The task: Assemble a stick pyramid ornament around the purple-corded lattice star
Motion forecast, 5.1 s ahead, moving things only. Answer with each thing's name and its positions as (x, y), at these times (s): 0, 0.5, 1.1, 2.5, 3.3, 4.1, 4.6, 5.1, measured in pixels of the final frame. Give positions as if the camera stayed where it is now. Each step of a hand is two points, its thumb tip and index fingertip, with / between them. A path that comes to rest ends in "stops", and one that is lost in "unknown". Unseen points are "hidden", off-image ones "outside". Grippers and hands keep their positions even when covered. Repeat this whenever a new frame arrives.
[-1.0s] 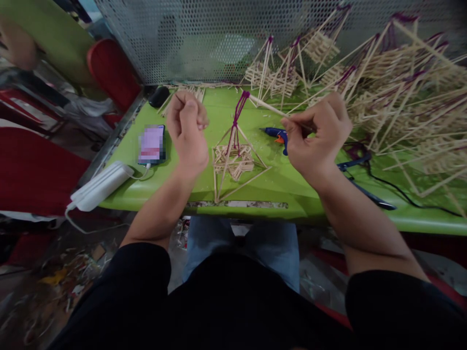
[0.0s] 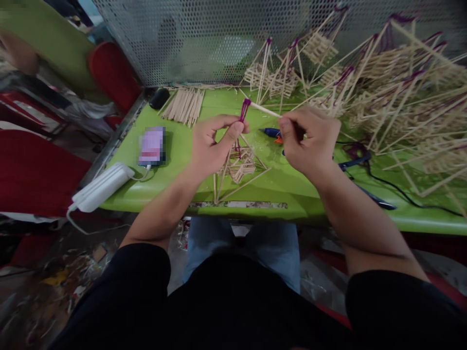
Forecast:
wooden handle stick: (267, 111) (264, 112) (264, 113) (274, 101) (265, 110) (262, 121) (263, 120) (265, 113)
left hand: (242, 125)/(249, 128) (241, 126)/(247, 129) (240, 128)/(246, 125) (230, 120)/(234, 113) (231, 124)/(224, 108) (239, 133)/(232, 108) (228, 155)/(204, 104) (194, 112)/(201, 124)
right hand: (282, 118)/(277, 130) (280, 119)/(272, 124) (281, 121)/(272, 120) (301, 117)/(288, 102) (299, 125)/(286, 108) (282, 130)/(276, 119) (285, 126)/(277, 117) (293, 120)/(281, 110)

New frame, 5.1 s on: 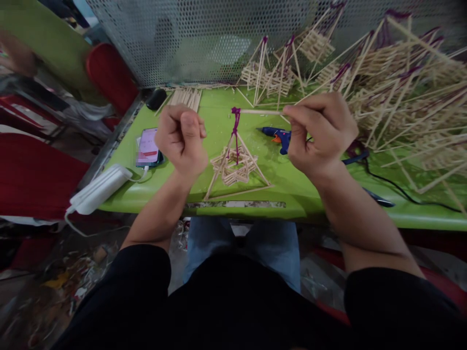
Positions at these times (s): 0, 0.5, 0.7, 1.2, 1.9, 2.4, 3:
left hand: (188, 113)/(196, 124) (186, 110)/(193, 131) (187, 114)/(197, 129) (211, 116)/(208, 125) (223, 124)/(219, 121) (220, 136)/(214, 133) (229, 152)/(227, 147)

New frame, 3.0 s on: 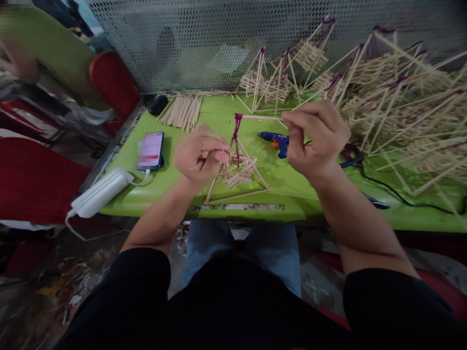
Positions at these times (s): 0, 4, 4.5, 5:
wooden handle stick: (263, 118) (242, 139) (245, 132) (246, 135)
stick pyramid ornament with purple-corded lattice star: (238, 171) (239, 166) (244, 176) (249, 178)
right hand: (288, 126)/(278, 117) (258, 168)/(259, 167) (255, 159)/(261, 159) (250, 162)/(256, 160)

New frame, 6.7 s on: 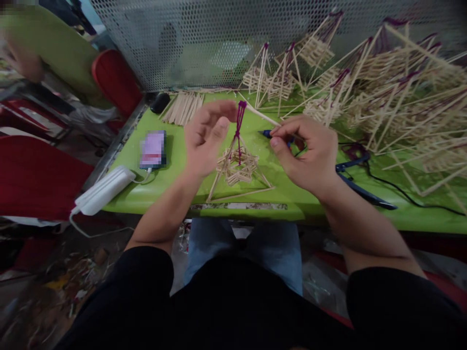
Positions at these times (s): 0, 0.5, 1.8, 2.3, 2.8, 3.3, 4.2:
wooden handle stick: (263, 116) (262, 119) (267, 120) (264, 128) (264, 130) (264, 132) (265, 119)
left hand: (223, 122)/(226, 107) (238, 116)/(235, 120) (237, 121)/(235, 115) (247, 143)/(233, 118) (245, 147)/(237, 123) (246, 159)/(238, 126) (204, 108)/(216, 130)
right hand: (273, 139)/(274, 143) (280, 134)/(275, 122) (281, 129)/(275, 128) (282, 136)/(275, 130) (279, 136)/(274, 131) (280, 138)/(274, 132) (280, 129)/(276, 126)

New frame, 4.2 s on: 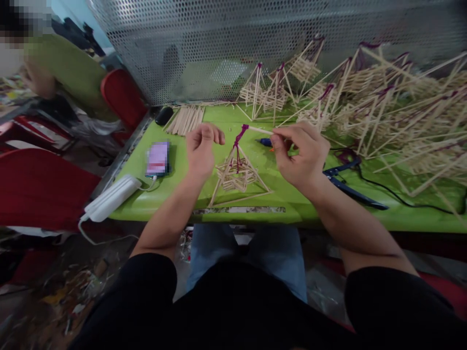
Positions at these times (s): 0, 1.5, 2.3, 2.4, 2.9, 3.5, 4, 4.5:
left hand: (207, 123)/(217, 140) (242, 144)/(241, 140) (229, 134)/(220, 127) (225, 132)/(217, 127) (182, 116)/(178, 119) (225, 132)/(212, 144) (239, 150)/(225, 140) (188, 110)/(190, 119)
right hand: (274, 139)/(270, 136) (270, 145)/(264, 143) (269, 147)/(263, 146) (270, 147)/(264, 146) (272, 145)/(265, 144) stops

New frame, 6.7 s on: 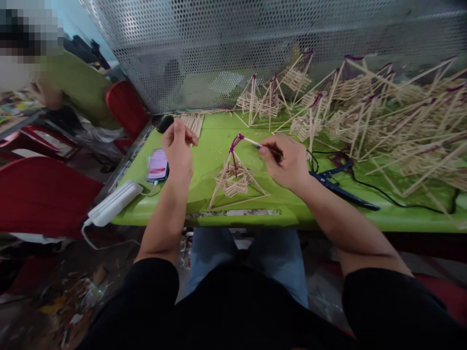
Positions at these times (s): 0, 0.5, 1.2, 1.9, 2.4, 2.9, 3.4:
left hand: (175, 115)/(188, 137) (208, 131)/(208, 143) (225, 140)/(226, 145) (228, 146)/(230, 146) (235, 146)/(229, 138) (202, 133)/(196, 132) (179, 164)/(153, 150)

